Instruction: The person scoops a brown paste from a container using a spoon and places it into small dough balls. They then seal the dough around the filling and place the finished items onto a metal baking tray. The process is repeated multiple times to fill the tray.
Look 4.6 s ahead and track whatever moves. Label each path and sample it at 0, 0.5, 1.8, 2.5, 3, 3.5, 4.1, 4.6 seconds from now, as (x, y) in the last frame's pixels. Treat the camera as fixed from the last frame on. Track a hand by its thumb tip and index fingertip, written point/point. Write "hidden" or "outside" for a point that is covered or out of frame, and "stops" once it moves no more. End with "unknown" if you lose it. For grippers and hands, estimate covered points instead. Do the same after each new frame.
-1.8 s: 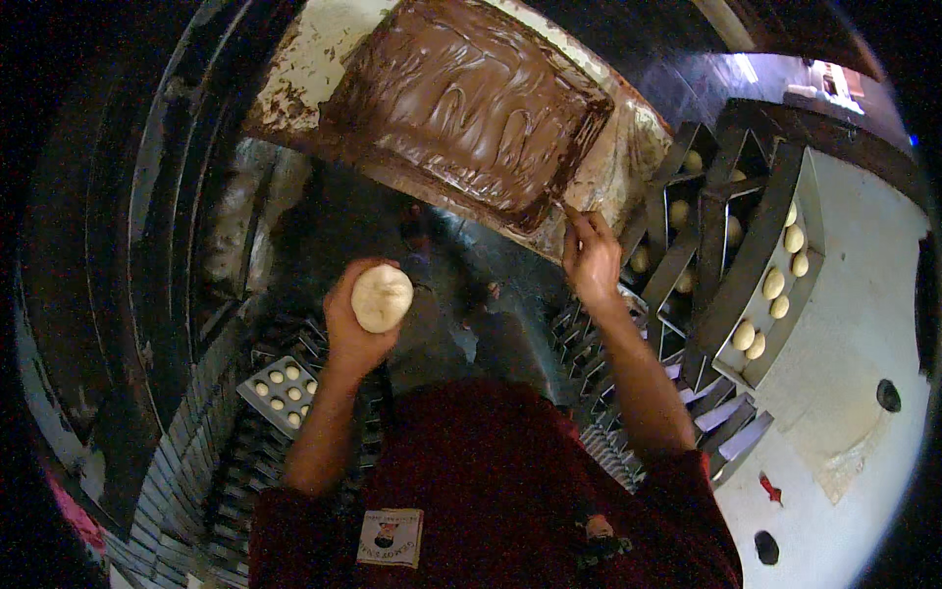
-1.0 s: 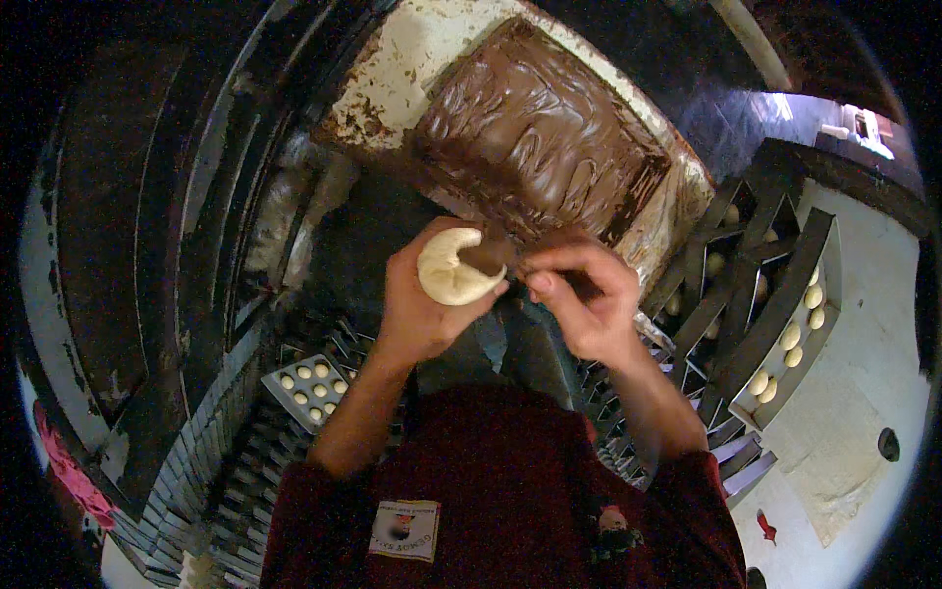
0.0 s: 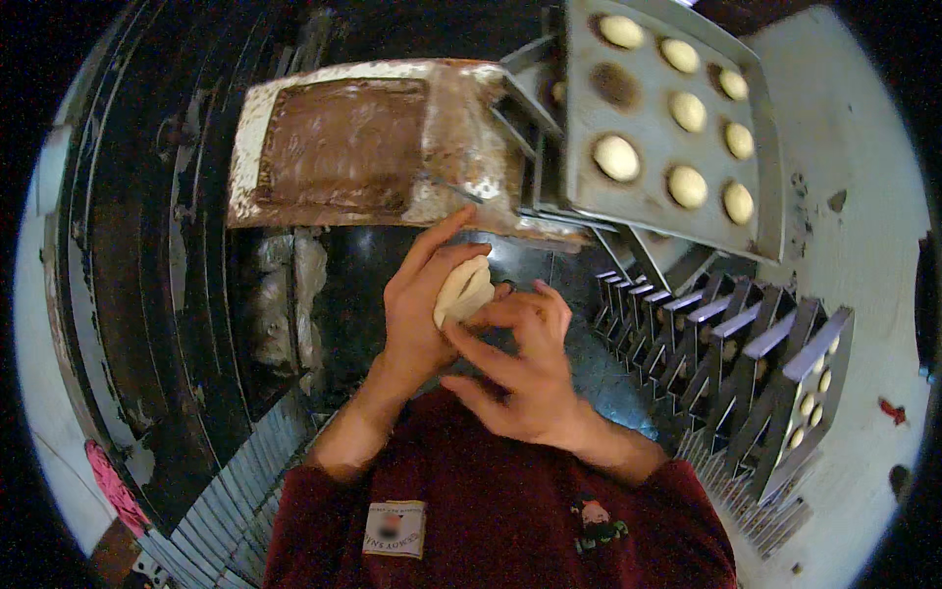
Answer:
pale dough ball: (464, 293) (532, 426) (706, 501) (750, 358) hidden hidden (613, 87) (613, 87)
pale dough ball: (621, 31) (621, 31) (621, 31) (621, 31) (621, 31) (621, 31) (630, 199) (473, 318)
left hand: (490, 293)/(483, 248) (578, 429)/(606, 390) (690, 513)/(704, 510) (762, 339)/(757, 269) (644, 174)/(643, 139) (647, 186)/(642, 162) (622, 159)/(611, 147) (512, 316)/(485, 285)
right hand: (480, 357)/(479, 325) (538, 457)/(561, 454) (735, 519)/(741, 496) (784, 343)/(774, 337) (612, 79)/(615, 67) (591, 71)/(591, 51) (643, 199)/(644, 168) (490, 290)/(500, 267)

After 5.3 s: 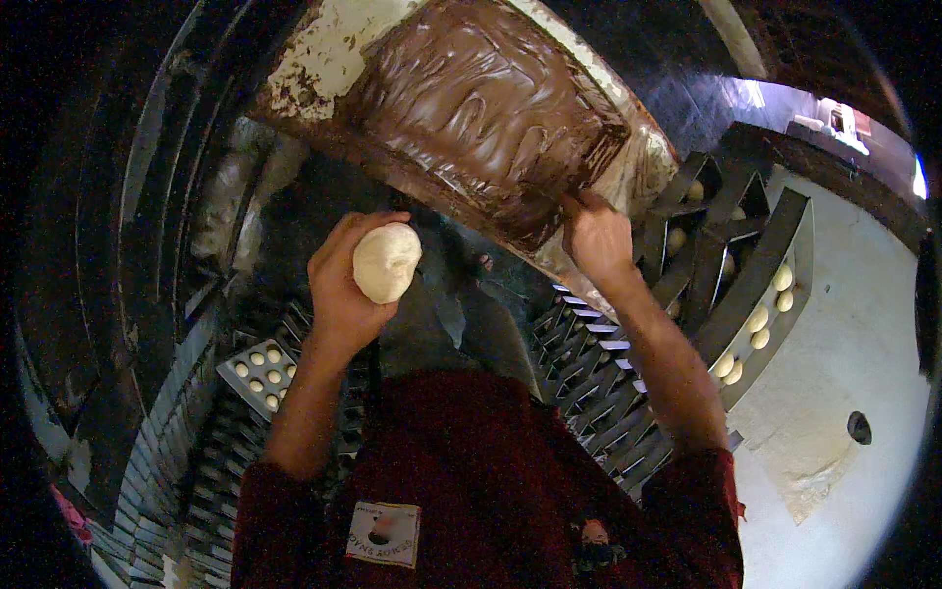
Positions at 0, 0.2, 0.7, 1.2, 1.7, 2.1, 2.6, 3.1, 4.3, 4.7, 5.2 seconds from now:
metal spoon: (552, 197) (532, 212) (466, 247) (535, 191) (493, 185) (461, 233) (519, 251) (578, 229) stops
pale dough ball: (386, 262) (382, 260) (417, 254) (378, 268) (348, 245) (400, 238) (470, 309) (654, 438) (606, 569) (659, 537) (678, 511)
left hand: (411, 262)/(392, 221) (397, 266)/(389, 218) (462, 275)/(437, 214) (434, 288)/(404, 229) (400, 256)/(365, 205) (444, 263)/(420, 194) (521, 332)/(517, 281) (656, 430)/(689, 416) outside/(627, 569) (653, 538)/(664, 541) (670, 517)/(687, 520)
right hand: (576, 227)/(566, 203) (543, 225)/(535, 216) (514, 257)/(499, 246) (553, 224)/(545, 200) (499, 200)/(496, 188) (511, 244)/(490, 234) (556, 270)/(559, 249) (651, 456)/(671, 451) (605, 581)/(619, 555) (669, 545)/(679, 536) (687, 513)/(690, 506)

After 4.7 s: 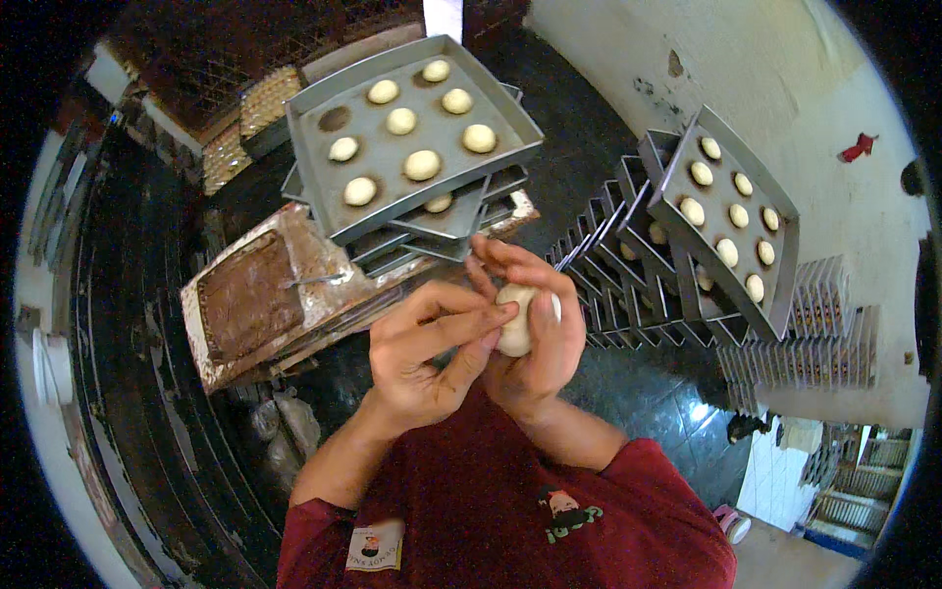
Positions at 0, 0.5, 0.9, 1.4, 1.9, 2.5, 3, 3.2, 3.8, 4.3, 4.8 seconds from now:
metal spoon: (315, 280) (315, 280) (315, 280) (315, 280) (315, 280) (315, 280) (315, 280) (315, 280) (288, 301) (265, 334) (208, 361)
pale dough ball: (517, 318) (605, 248) (550, 218) (387, 118) (329, 119) stops
pale dough ball: (383, 91) (383, 91) (383, 91) (383, 91) (383, 91) (365, 120) (332, 322) (308, 358) (238, 390) (231, 392) (200, 375)
left hand: (498, 335)/(502, 313) (611, 270)/(623, 233) (557, 210)/(545, 161) (364, 158)/(350, 139) (347, 155)/(341, 143) (336, 146)/(329, 144) (364, 324)/(346, 310) (327, 349)/(304, 344) (250, 388)/(233, 375) (242, 382)/(231, 379) (208, 367)/(200, 363)
right hand: (545, 300)/(509, 270) (628, 229)/(599, 221) (578, 187)/(553, 191) (373, 106)/(370, 114) (319, 113)/(316, 110) (372, 121)/(382, 99) (332, 303)/(337, 305) (317, 304)/(321, 294) (298, 296)/(288, 295) (270, 326)/(267, 325) (206, 349)/(198, 350)

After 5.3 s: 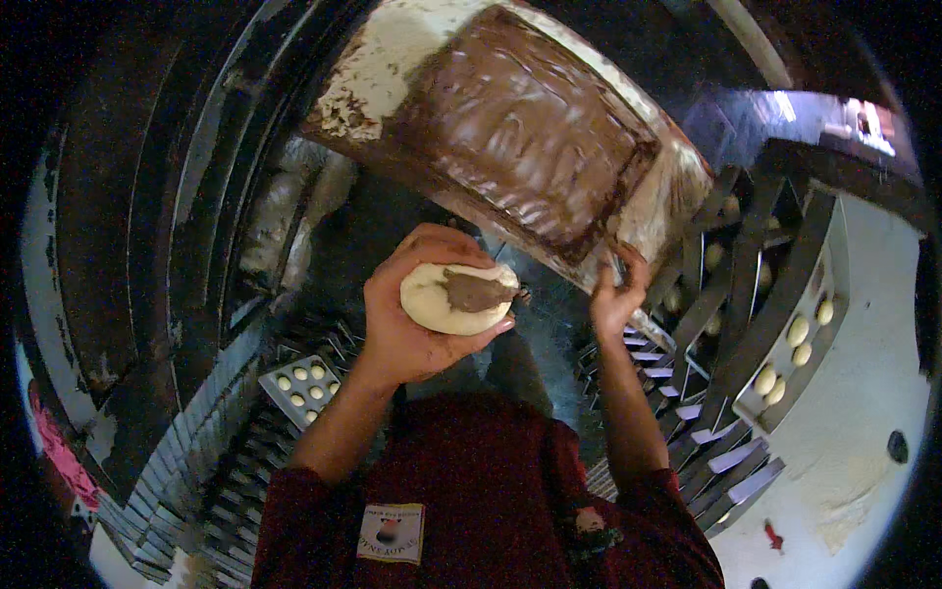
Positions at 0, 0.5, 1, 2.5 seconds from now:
pale dough ball: (458, 297) (692, 489) (660, 575) (702, 560)
left hand: (512, 325)/(487, 265) (687, 466)/(714, 456) (656, 545)/(700, 548) (696, 559)/(737, 534)
right hand: (604, 261)/(610, 250) (673, 490)/(697, 490) (654, 572)/(671, 573) (707, 550)/(710, 543)

